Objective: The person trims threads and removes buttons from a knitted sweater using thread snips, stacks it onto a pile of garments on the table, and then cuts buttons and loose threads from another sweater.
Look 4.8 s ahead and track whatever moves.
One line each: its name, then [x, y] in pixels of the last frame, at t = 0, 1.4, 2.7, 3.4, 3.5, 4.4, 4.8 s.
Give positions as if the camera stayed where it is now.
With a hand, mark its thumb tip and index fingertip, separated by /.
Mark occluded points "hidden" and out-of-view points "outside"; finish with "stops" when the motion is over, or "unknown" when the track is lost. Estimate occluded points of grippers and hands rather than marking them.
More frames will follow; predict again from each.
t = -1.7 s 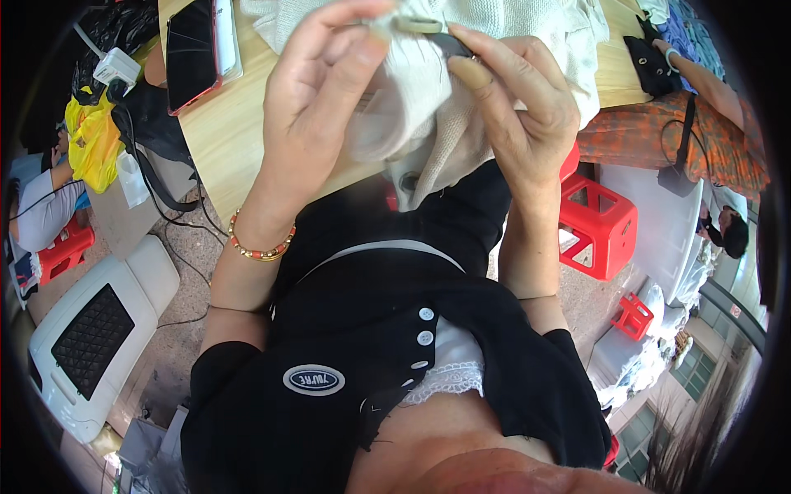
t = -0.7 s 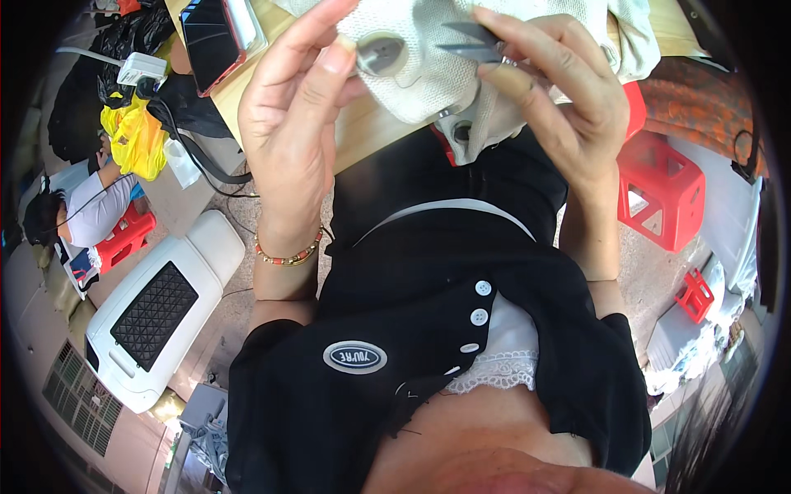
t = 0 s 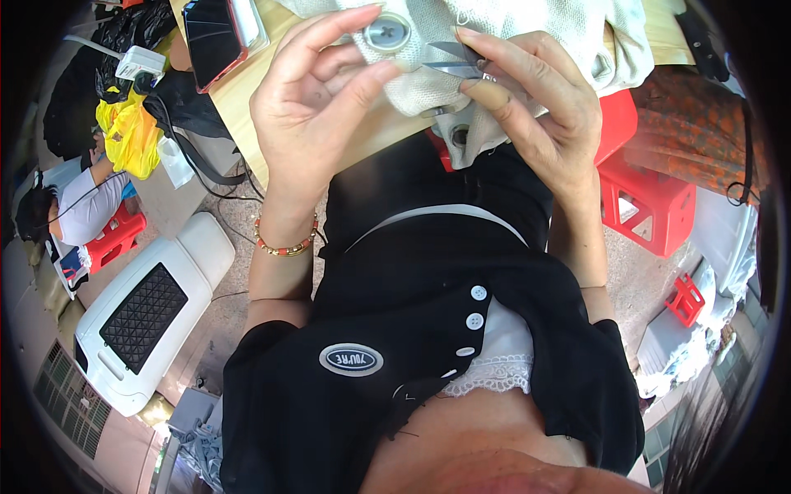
cream knitted sweater with buttons: [451, 43] [469, 41] [469, 45] [467, 45] [468, 46] [478, 79] [496, 85]
metal thread snips: [478, 68] [473, 35] [479, 35] [487, 38] [488, 39] hidden hidden
left hand: [377, 60]/[357, 8] [387, 29]/[398, 10] [387, 31]/[403, 12] [393, 30]/[411, 12] [393, 28]/[412, 11] [392, 72]/[376, 17] [427, 94]/[444, 58]
right hand: [468, 90]/[463, 42] [471, 60]/[460, 7] [487, 56]/[473, 8] [486, 62]/[480, 12] [485, 59]/[479, 10] [450, 1]/outside [475, 9]/outside

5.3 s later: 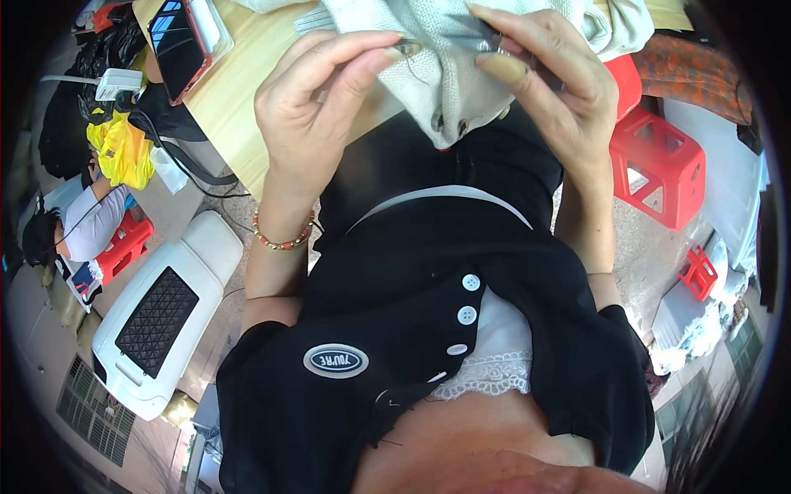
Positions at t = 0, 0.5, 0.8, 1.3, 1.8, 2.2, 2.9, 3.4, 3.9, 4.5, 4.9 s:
cream knitted sweater with buttons: [457, 49] [453, 41] [453, 35] [453, 35] [458, 58] [465, 76] [469, 41] [454, 22] [456, 17] [486, 2] [493, 4]
metal thread snips: [497, 43] [477, 53] [475, 54] [475, 52] [452, 32] [480, 29] [533, 26] [525, 41] [497, 39] [528, 92] [553, 79]
left hand: [386, 62]/[394, 34] [370, 51]/[382, 30] [370, 46]/[386, 26] [378, 49]/[398, 27] [378, 62]/[376, 16] [431, 119]/[425, 63] [355, 79]/[348, 3] [364, 43]/[381, 3] [370, 31]/[398, 4] [427, 44]/[436, 4] [422, 50]/[438, 12]
right hand: [486, 58]/[481, 11] [478, 76]/[457, 27] [476, 77]/[458, 29] [470, 76]/[455, 27] [456, 45]/[444, 6] [441, 16]/outside [514, 47]/outside [504, 70]/[505, 3] [485, 71]/[472, 9] [476, 82]/[483, 31] [477, 63]/[485, 27]

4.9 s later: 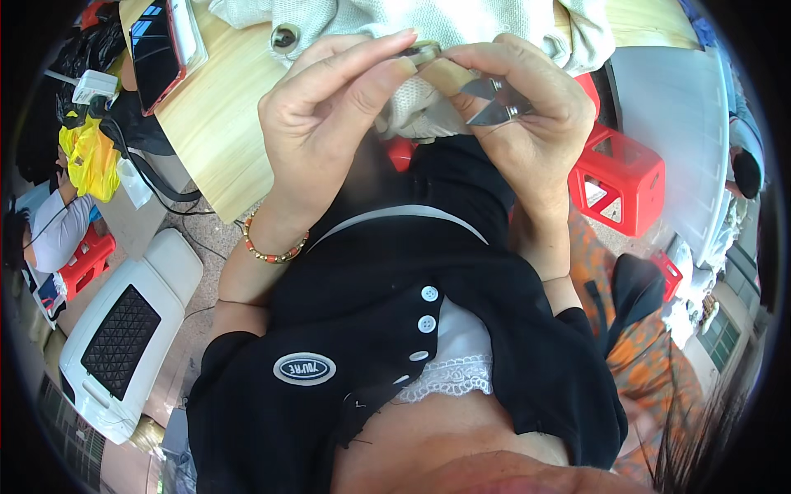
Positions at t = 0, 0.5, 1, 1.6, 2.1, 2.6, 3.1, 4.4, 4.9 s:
cream knitted sweater with buttons: [455, 31] [439, 44] [437, 42] [435, 42] [439, 40] [438, 44] [432, 59] [470, 59] [461, 58]
metal thread snips: [507, 100] [475, 220] [484, 74] [483, 74] [485, 72] [474, 66] [452, 33] [500, 107] [492, 90]
left hand: [386, 74]/[403, 38] [369, 56]/[392, 37] [370, 59]/[398, 38] [383, 60]/[411, 41] [393, 64]/[414, 40] [379, 65]/[401, 43] [362, 73]/[351, 11] [422, 111]/[438, 50] [419, 114]/[430, 52]
right hand: [436, 87]/[445, 53] [427, 209]/[425, 147] [463, 100]/[471, 45] [458, 97]/[465, 46] [462, 91]/[468, 42] [460, 88]/[460, 39] [448, 50]/[449, 13] [475, 136]/[486, 68] [469, 109]/[474, 59]

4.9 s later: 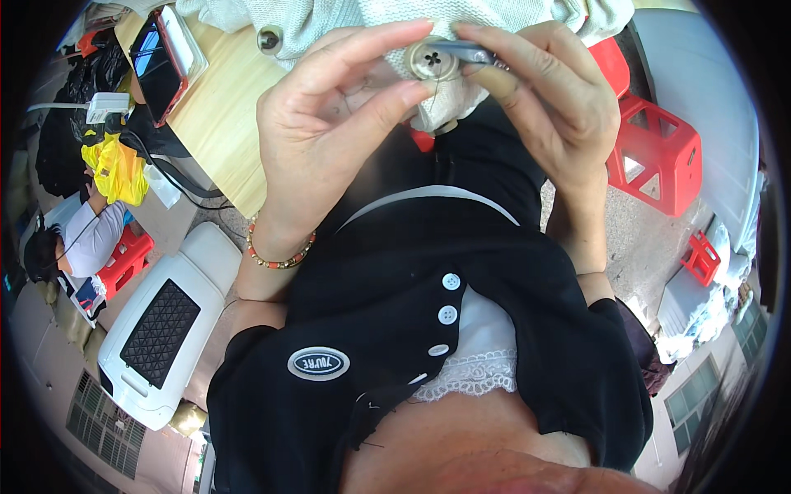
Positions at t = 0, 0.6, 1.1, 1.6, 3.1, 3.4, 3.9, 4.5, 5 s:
cream knitted sweater with buttons: [447, 27] [432, 34] [434, 30] [433, 26] [438, 23] [439, 23] [440, 25] [446, 26] [434, 45]
metal thread snips: [491, 58] [485, 58] [483, 59] [488, 56] [486, 59] [482, 57] [478, 57] [483, 58] [462, 35]
left hand: [411, 94]/[412, 26] [365, 46]/[388, 24] [373, 42]/[397, 21] [373, 42]/[393, 20] [394, 40]/[412, 19] [398, 42]/[412, 16] [396, 42]/[411, 16] [404, 47]/[419, 21] [382, 47]/[391, 9]
right hand: [470, 82]/[462, 26] [468, 86]/[462, 30] [461, 86]/[460, 29] [474, 77]/[475, 24] [472, 82]/[469, 30] [473, 79]/[468, 25] [467, 83]/[464, 25] [466, 83]/[465, 26] [456, 55]/[451, 9]

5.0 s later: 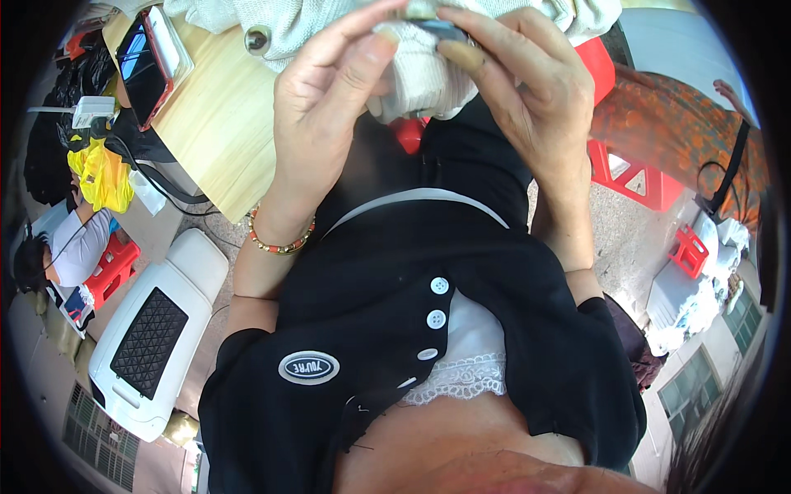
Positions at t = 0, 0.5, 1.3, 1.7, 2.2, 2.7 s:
metal thread snips: [455, 33] [472, 41] [501, 55] [477, 75] [469, 72] [469, 71]
left hand: [374, 44]/[384, 7] [403, 108]/[395, 45] [363, 63]/[387, 39] [373, 62]/[396, 36] stops
right hand: [448, 53]/[445, 7] outside [488, 70]/[494, 12] [459, 108]/[450, 46] [454, 103]/[442, 45] [454, 96]/[443, 44]

